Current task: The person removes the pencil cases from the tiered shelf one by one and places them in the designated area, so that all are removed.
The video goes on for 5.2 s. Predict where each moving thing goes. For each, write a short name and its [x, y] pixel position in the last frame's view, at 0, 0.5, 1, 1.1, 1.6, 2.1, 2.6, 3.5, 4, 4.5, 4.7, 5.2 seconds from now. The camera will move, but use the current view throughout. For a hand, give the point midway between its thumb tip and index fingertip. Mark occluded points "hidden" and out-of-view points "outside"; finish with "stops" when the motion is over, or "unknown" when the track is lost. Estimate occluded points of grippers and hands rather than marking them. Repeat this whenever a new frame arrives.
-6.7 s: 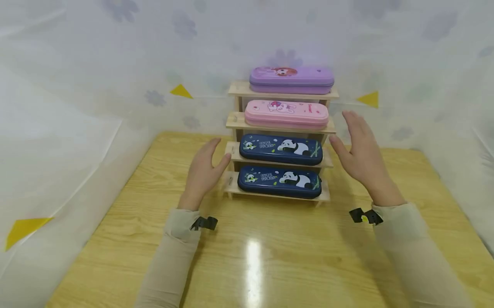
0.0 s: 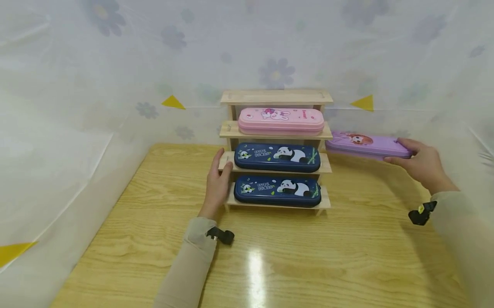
purple cartoon girl pencil case: [368, 145] [363, 152] [362, 154] [362, 154] [361, 157] stops
right hand: [393, 147] [387, 152] [384, 156] [384, 156] [383, 161] [386, 156] [387, 147] [362, 132] [340, 126] [320, 122] [316, 121] [308, 121]

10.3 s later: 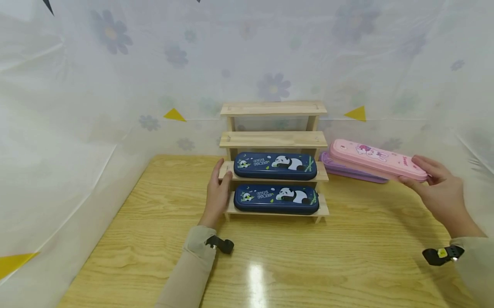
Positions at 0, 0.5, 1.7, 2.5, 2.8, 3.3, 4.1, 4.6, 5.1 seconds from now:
pink bunny pencil case: [378, 160] [367, 171] [359, 182] stops
right hand: [411, 167] [397, 176] [383, 185] [384, 179] [385, 176] [378, 174] [349, 170] [329, 168] [317, 169]

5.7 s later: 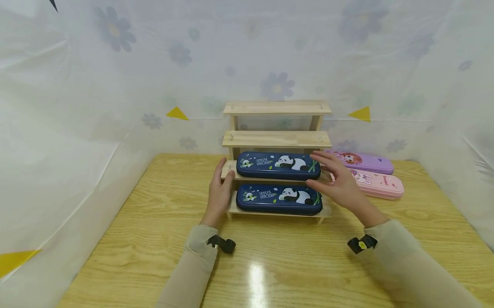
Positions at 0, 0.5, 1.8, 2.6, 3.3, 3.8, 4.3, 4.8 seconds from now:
navy panda pencil case: [279, 165] [279, 165] [286, 168] [302, 171] [318, 173] [332, 175] [348, 179] [366, 183]
right hand: [312, 169] [305, 169] [311, 168] [328, 172] [346, 173] [361, 178] [379, 184] [399, 188]

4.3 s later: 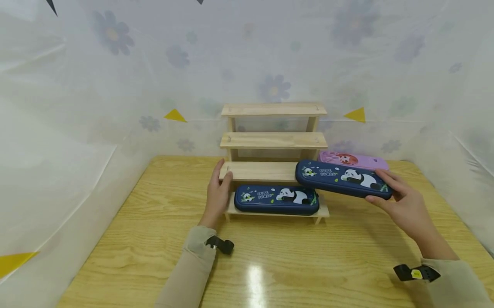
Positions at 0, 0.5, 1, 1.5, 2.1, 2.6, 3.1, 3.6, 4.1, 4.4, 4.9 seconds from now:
navy panda pencil case: [343, 179] [361, 182] [381, 183] [378, 195] [370, 200] [367, 200] stops
right hand: [374, 183] [393, 187] [415, 188] [408, 195] [396, 200] [393, 201] [391, 204] [391, 192] [370, 189] [357, 188] [336, 188]

